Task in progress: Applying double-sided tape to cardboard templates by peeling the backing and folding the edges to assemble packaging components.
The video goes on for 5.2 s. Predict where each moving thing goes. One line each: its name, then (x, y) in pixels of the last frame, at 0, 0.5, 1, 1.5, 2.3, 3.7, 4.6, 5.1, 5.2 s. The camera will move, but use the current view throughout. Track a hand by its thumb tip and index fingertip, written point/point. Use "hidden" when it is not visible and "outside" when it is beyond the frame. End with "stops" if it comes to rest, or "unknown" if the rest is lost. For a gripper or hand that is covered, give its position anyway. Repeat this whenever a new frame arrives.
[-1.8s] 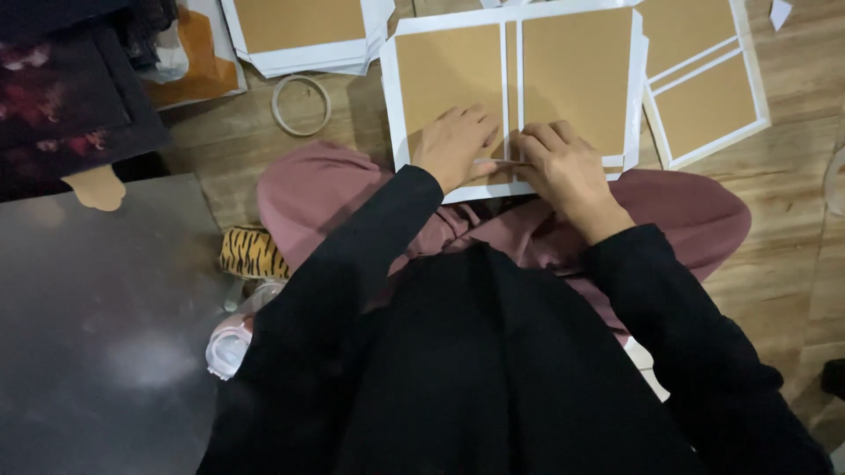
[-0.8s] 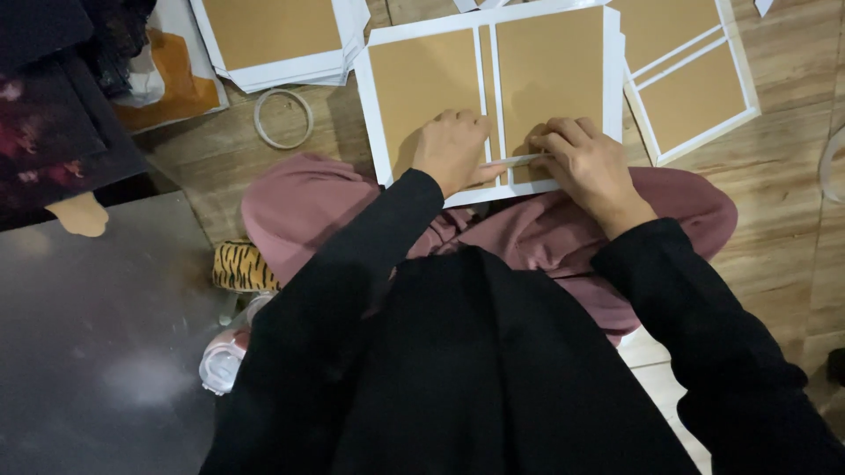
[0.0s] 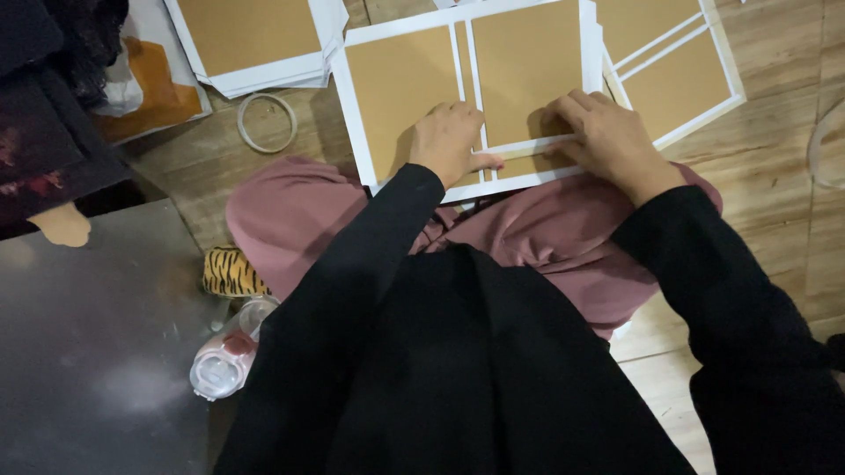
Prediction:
brown cardboard template with white flaps: (467, 87) (463, 87) (470, 88) (471, 89) (474, 87) (467, 92) (470, 115) (465, 126) (468, 130)
left hand: (505, 167)/(474, 127) (497, 163)/(465, 133) (489, 150)/(475, 140) (481, 143)/(469, 133) (474, 141)/(466, 129) (490, 164)/(483, 155) (493, 176)/(492, 156) (472, 215)/(483, 187) (470, 208)/(479, 185)
right hand: (555, 152)/(556, 120) (566, 149)/(577, 106) (490, 188)/(512, 143) (480, 210)/(533, 148) (391, 240)/(404, 180) (534, 172)/(576, 142) (544, 183)/(537, 161) (520, 199)/(519, 169) (518, 197)/(519, 172)

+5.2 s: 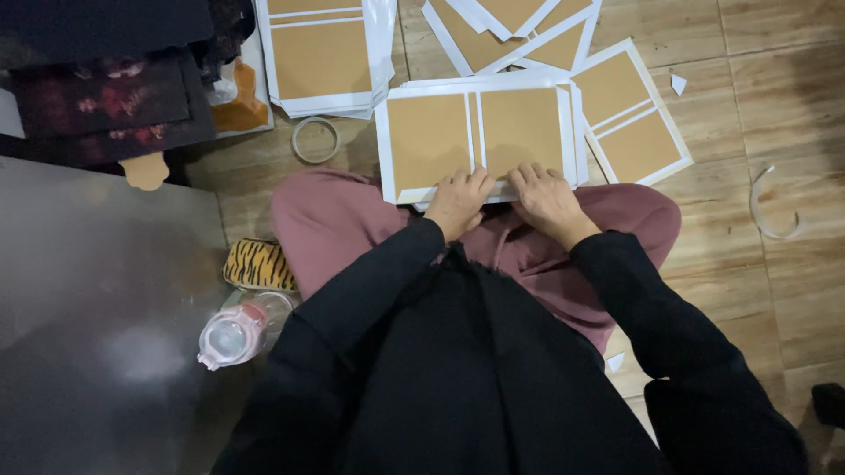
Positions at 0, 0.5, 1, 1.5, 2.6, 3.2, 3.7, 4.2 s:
brown cardboard template with white flaps: (475, 141) (475, 145) (493, 62) (460, 121) stops
left hand: (475, 209)/(485, 182) (485, 170)/(485, 166) (421, 88)/(411, 53) (374, 155)/(389, 159) (403, 180)/(397, 169) stops
right hand: (516, 204)/(517, 179) (526, 203)/(548, 167) (552, 125)/(553, 113) (506, 171)/(494, 155) (406, 201)/(408, 197) (409, 185)/(411, 187) (413, 193)/(416, 187) (406, 190)/(408, 188)

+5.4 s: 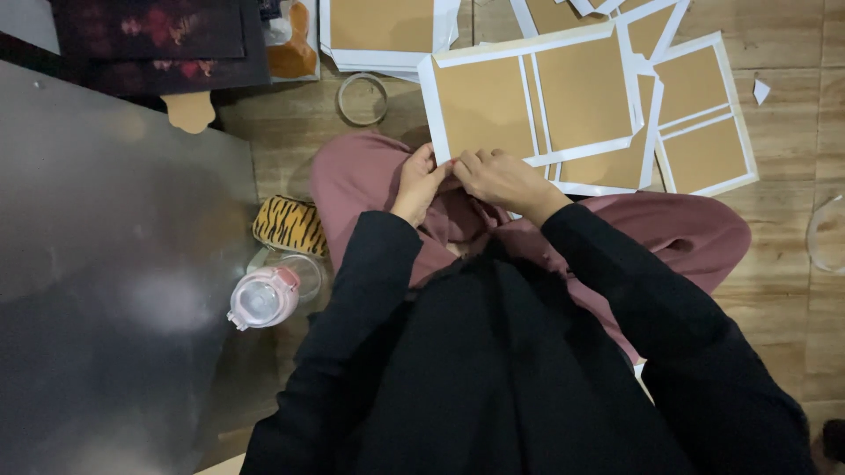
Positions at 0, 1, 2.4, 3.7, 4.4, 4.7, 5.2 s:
brown cardboard template with white flaps: (533, 108) (539, 101) (552, 81) (558, 90) (556, 93) (553, 95) (551, 104)
left hand: (453, 163)/(451, 148) (456, 152)/(451, 135) (463, 128)/(462, 113) (502, 130)/(492, 144) (500, 128)/(492, 137) (502, 151)/(491, 141) (498, 170)/(485, 147)

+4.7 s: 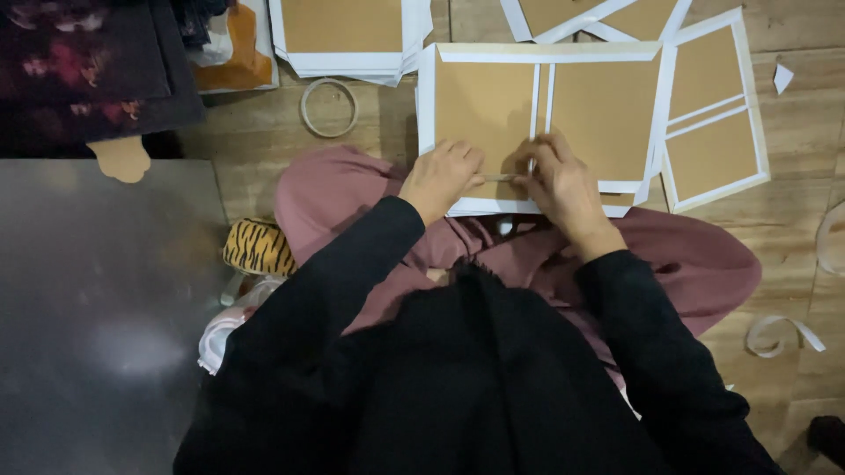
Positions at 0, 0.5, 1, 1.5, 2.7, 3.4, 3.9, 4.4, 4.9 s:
brown cardboard template with white flaps: (541, 116) (541, 120) (538, 122) (537, 125) (534, 118) (529, 110) stops
left hand: (486, 176)/(474, 165) (484, 192)/(469, 169) (512, 186)/(503, 162) (539, 186)/(517, 150) (553, 177)/(536, 165) (570, 178)/(551, 148) (572, 169)/(555, 130) (575, 164)/(556, 126) (566, 161)/(555, 141)
right hand: (516, 179)/(524, 164) (522, 190)/(527, 159) (544, 189)/(548, 153) (546, 178)/(556, 167) (565, 172)/(578, 163) (575, 179)/(584, 141) (581, 182)/(593, 134) (605, 178)/(612, 127) (568, 201)/(580, 164)

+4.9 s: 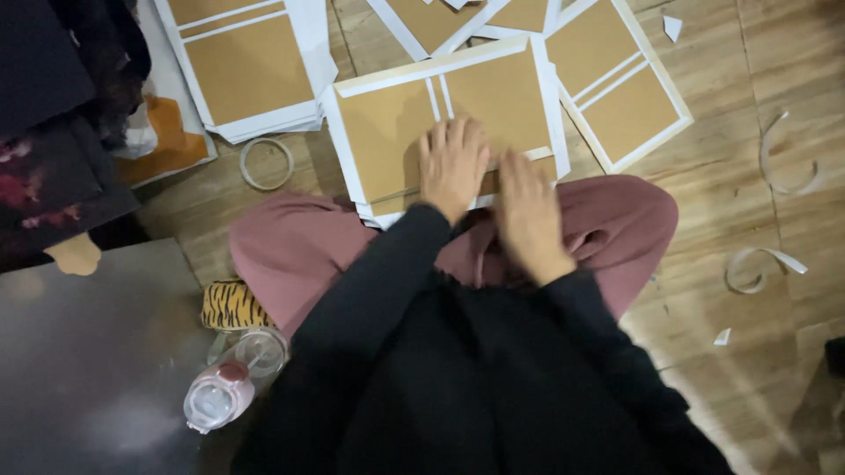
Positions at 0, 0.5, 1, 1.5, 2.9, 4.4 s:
left hand: (492, 152)/(479, 137) (500, 240)/(481, 169) (468, 216)/(456, 160) (421, 171)/(399, 134) (458, 240)/(430, 182) (433, 100)/(423, 60)
right hand: (504, 188)/(503, 151) (478, 224)/(503, 165) (474, 224)/(502, 164) (485, 212)/(527, 155) (487, 212)/(499, 170) (478, 94)/(478, 50)

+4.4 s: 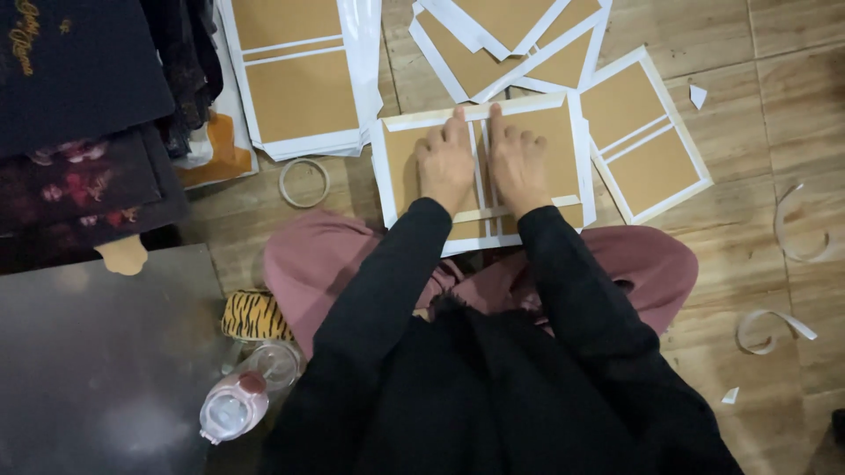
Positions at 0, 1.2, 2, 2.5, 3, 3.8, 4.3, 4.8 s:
brown cardboard template with white flaps: (481, 161) (494, 164) (444, 158) (450, 162) (457, 163) (454, 160) (449, 162) (453, 151)
left hand: (458, 144)/(453, 107) (404, 122)/(389, 108) (412, 259)/(418, 254) (427, 255)/(433, 262) (427, 255)/(433, 260) (423, 247)/(432, 259) stops
right hand: (501, 142)/(505, 103) (553, 145)/(564, 109) (499, 209)/(515, 191) (434, 276)/(432, 273) (438, 267)/(437, 267) (455, 260)/(455, 259) (429, 262)/(432, 263) (787, 207)/(798, 201)

